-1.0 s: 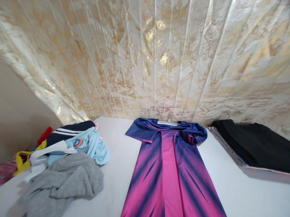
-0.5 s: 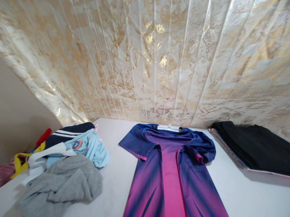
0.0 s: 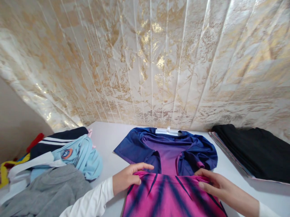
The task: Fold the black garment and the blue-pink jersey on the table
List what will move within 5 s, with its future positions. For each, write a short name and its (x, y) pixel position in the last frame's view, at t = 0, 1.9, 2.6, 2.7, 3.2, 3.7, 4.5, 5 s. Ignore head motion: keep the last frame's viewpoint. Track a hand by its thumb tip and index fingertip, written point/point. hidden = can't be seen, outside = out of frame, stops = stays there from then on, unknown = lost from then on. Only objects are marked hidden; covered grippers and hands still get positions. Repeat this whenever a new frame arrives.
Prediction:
blue-pink jersey: (168, 172) (164, 179) (164, 179) (165, 179) (166, 172) (166, 169) (158, 166) (171, 168)

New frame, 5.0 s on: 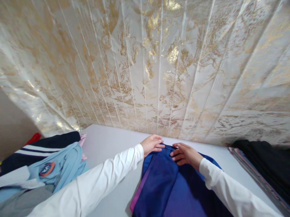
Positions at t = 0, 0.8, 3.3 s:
blue-pink jersey: (177, 188) (179, 196) (176, 195)
left hand: (163, 143)/(165, 143) (151, 142)/(151, 138) outside/(134, 194)
right hand: (174, 144)/(169, 147) (166, 154)/(166, 154) (155, 152)/(152, 143)

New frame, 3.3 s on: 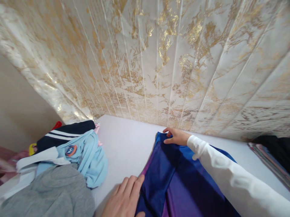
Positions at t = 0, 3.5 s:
blue-pink jersey: (184, 183) (197, 187)
left hand: (135, 208)/(146, 177) (163, 132)/(161, 130)
right hand: (166, 141)/(163, 133) (209, 163)/(212, 166)

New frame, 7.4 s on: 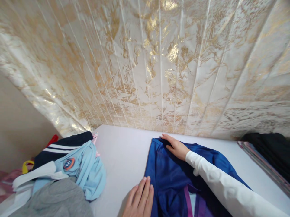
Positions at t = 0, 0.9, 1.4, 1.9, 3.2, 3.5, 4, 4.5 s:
blue-pink jersey: (188, 183) (188, 184) (189, 187) (190, 186) (198, 190) (196, 191) (199, 191) (200, 190)
left hand: (150, 200)/(156, 183) (168, 159)/(164, 146) (187, 212)/outside unknown
right hand: (167, 146)/(160, 138) (200, 174)/(203, 175) (200, 168)/(195, 163) (207, 171)/(197, 166) outside outside outside outside

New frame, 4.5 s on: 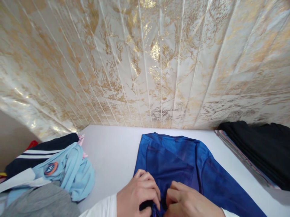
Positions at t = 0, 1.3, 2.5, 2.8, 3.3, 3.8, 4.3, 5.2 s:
blue-pink jersey: (181, 175) (187, 200) (177, 187) (175, 180) (172, 166) (171, 167) (171, 170) (178, 173)
left hand: (147, 209)/(160, 212) (146, 216)/(146, 182) (149, 136)/(148, 131) (149, 136)/(149, 130) (146, 131)/(146, 128) (144, 131)/(144, 130) (144, 130)/(143, 128) (145, 181)/(155, 185)
right hand: (171, 215)/outside outside (178, 150)/(178, 138) (175, 145)/(175, 135) (176, 146)/(177, 136) (174, 150)/(178, 153) (178, 149)/(176, 148) (180, 167)/(169, 172)

